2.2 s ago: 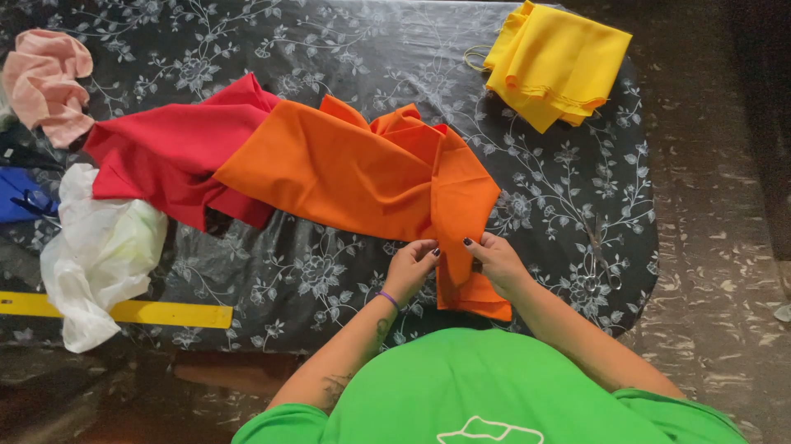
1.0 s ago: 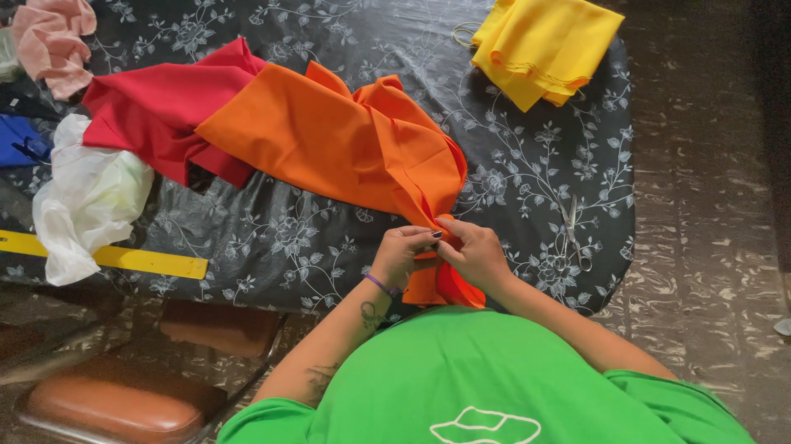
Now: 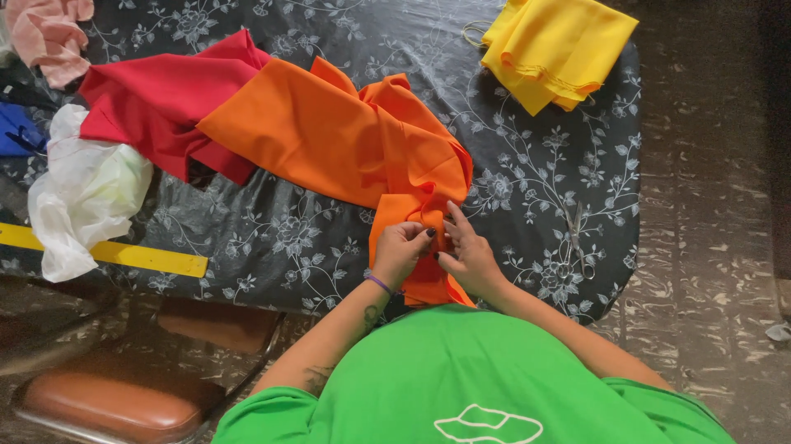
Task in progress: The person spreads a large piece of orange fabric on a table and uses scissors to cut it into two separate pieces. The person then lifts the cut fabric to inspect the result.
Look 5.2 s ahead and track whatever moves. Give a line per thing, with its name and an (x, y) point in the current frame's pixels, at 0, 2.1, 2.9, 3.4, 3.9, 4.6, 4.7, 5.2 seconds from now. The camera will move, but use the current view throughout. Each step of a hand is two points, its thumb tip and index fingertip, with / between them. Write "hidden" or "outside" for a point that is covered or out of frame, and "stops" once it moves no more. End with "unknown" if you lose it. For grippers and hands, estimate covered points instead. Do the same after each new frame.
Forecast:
large orange fabric: (361, 154) (413, 182) (439, 149) (427, 166) stops
left hand: (432, 232)/(431, 238) (241, 102)/(275, 89) (157, 141)/(175, 149) (232, 219)/(207, 217) (345, 189)/(343, 163) (382, 125)/(370, 103) (383, 116)/(372, 93) (421, 191)/(411, 151)
right hand: (444, 254)/(451, 203) (584, 80)/(583, 89) (696, 144)/(691, 144) (614, 238)/(613, 244) (546, 202)/(561, 183) (486, 143)/(502, 120) (486, 138)/(503, 114) (618, 214)/(642, 206)

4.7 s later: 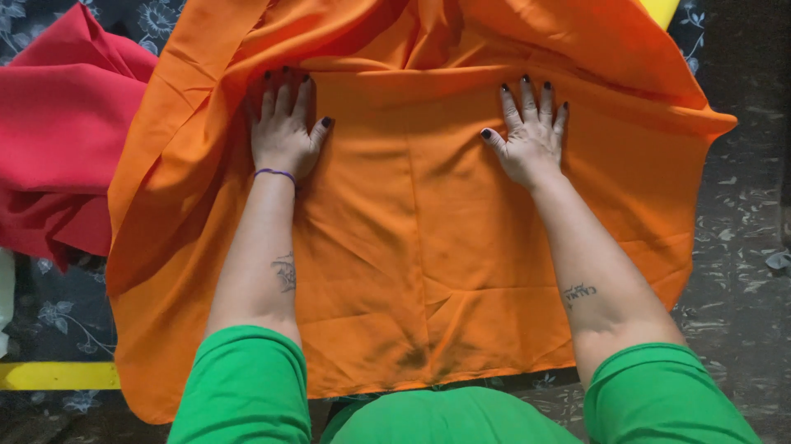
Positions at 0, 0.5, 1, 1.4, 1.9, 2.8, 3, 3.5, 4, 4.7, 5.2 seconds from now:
large orange fabric: (408, 185) (410, 194) (408, 202) (389, 209) (391, 205) (385, 227) (383, 227) (381, 249) (371, 277) stops
metal scissors: (642, 308) (642, 308) (642, 308) (642, 308) (656, 333) (678, 372) (583, 425) outside (414, 440) (414, 436) (414, 422)
left hand: (331, 117)/(307, 80) (401, 220)/(379, 171) (442, 323)/(426, 264) (439, 346)/(437, 296) (422, 358)/(415, 308) (406, 380)/(412, 330) (402, 376)/(409, 351) (407, 375)/(408, 370) (407, 392)/(403, 396) stops
right hand: (483, 132)/(504, 90) (671, 229)/(705, 217) (642, 305)/(651, 308) (555, 316)/(553, 302) (597, 302)/(620, 279) (618, 356)/(626, 353) (542, 401)/(553, 380) outside (406, 426)/(404, 412) (404, 420)/(405, 414) (403, 411)/(405, 409)

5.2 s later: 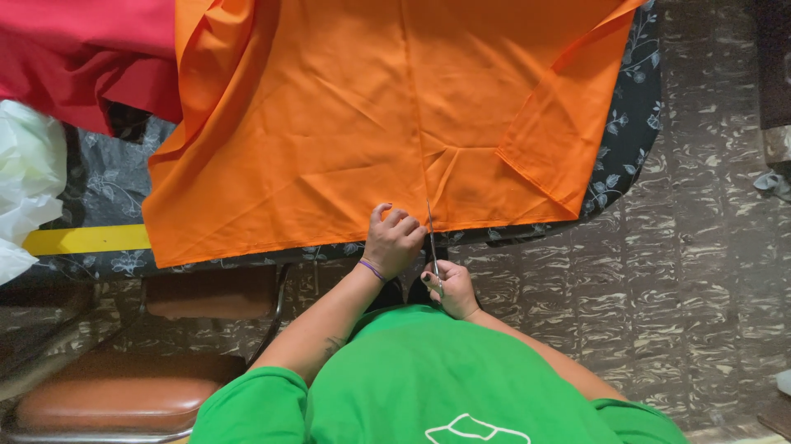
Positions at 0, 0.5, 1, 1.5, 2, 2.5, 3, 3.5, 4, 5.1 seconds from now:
large orange fabric: (389, 113) (390, 112) (391, 113) (393, 110) (394, 105) (394, 103) (393, 105) (395, 103) (396, 102) (393, 88)
metal scissors: (434, 250) (434, 252) (435, 254) (432, 252) (432, 232) (433, 224) (433, 226) (432, 228) (432, 228) (432, 207)
right hand: (422, 272)/(424, 274) (421, 272)/(424, 276) (420, 273)/(424, 276) (417, 275)/(423, 278) (421, 251)/(424, 259) (419, 242)/(427, 254) (418, 244)/(425, 253) (417, 247)/(424, 253) (418, 248)/(425, 255) (416, 215)/(425, 233)

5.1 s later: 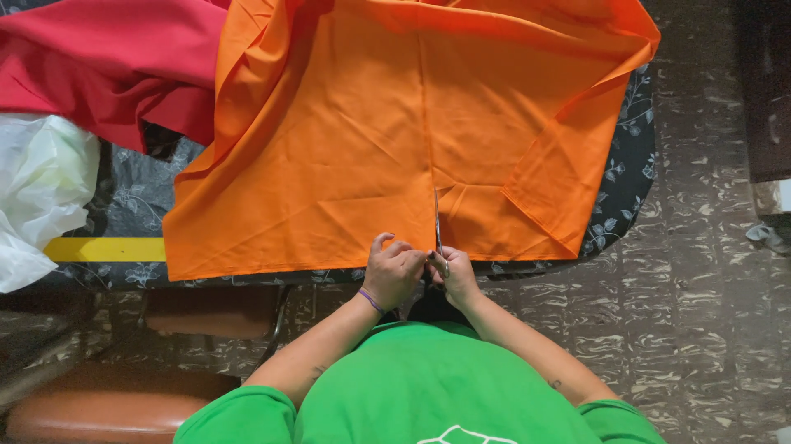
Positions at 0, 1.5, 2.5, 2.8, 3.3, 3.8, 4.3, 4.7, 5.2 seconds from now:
metal scissors: (439, 239) (438, 235) (436, 217) (437, 218) (435, 220) (438, 203) stops
right hand: (423, 246)/(430, 264) (427, 244)/(434, 263) (419, 228)/(432, 248) (419, 231)/(432, 248) (420, 235)/(430, 247) (427, 211)/(434, 230) (425, 206)/(437, 226) (424, 211)/(436, 230) (422, 214)/(434, 229)

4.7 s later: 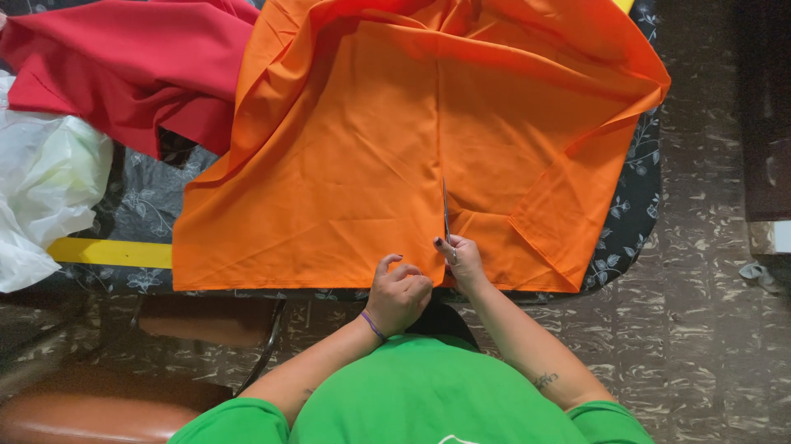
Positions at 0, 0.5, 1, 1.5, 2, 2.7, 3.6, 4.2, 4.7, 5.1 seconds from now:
large orange fabric: (426, 142) (427, 143) (426, 144) (427, 135) (432, 130) (432, 132) (432, 131) (433, 131) (438, 120) (439, 104)
metal scissors: (446, 223) (447, 226) (447, 229) (449, 223) (445, 208) (445, 203) (444, 204) (446, 209) (559, 111) outside
left hand: (428, 282)/(426, 289) (428, 281)/(425, 289) (428, 281)/(425, 288) (424, 279)/(421, 288) (419, 281)/(414, 288) (422, 284)/(416, 287) (421, 280)/(416, 285) (420, 285)/(414, 283) (373, 136)/(365, 117) (362, 7)/outside
right hand: (433, 234)/(444, 253) (431, 236)/(442, 252) (430, 240)/(440, 253) (443, 224)/(444, 245) (437, 212)/(441, 233) (434, 210)/(440, 232) (429, 216)/(436, 228) (434, 223)/(439, 236) (530, 141)/(552, 124) (542, 36)/(569, 5)

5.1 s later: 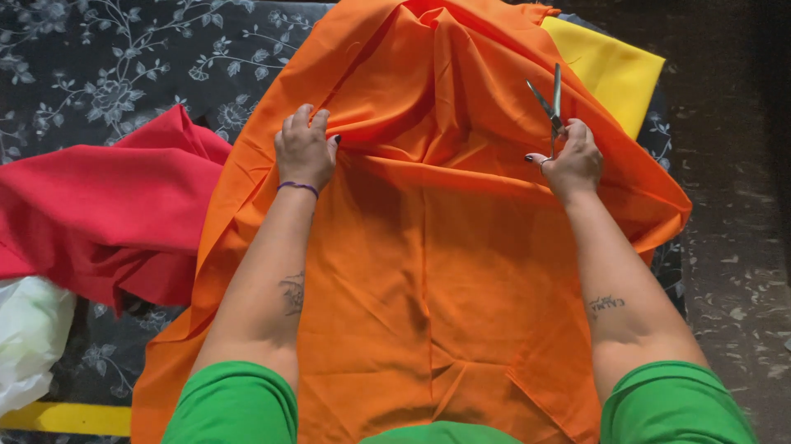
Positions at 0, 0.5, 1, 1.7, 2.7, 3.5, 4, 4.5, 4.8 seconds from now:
large orange fabric: (423, 234) (424, 224) (422, 216) (423, 236) (420, 254) stops
metal scissors: (555, 120) (603, 85) (583, 76) (524, 190) (446, 356) (434, 329) stops
left hand: (334, 140)/(324, 116) (293, 105)/(285, 112) (304, 109)/(300, 93) (385, 253)/(368, 206) (402, 376)/(400, 361) (394, 375)/(393, 372) stops
right hand: (537, 158)/(566, 129) (587, 120)/(592, 106) (565, 112)/(580, 98) (497, 209)/(532, 191) (443, 387)/(437, 381) (422, 350)/(423, 359) (418, 343)/(423, 358) stops

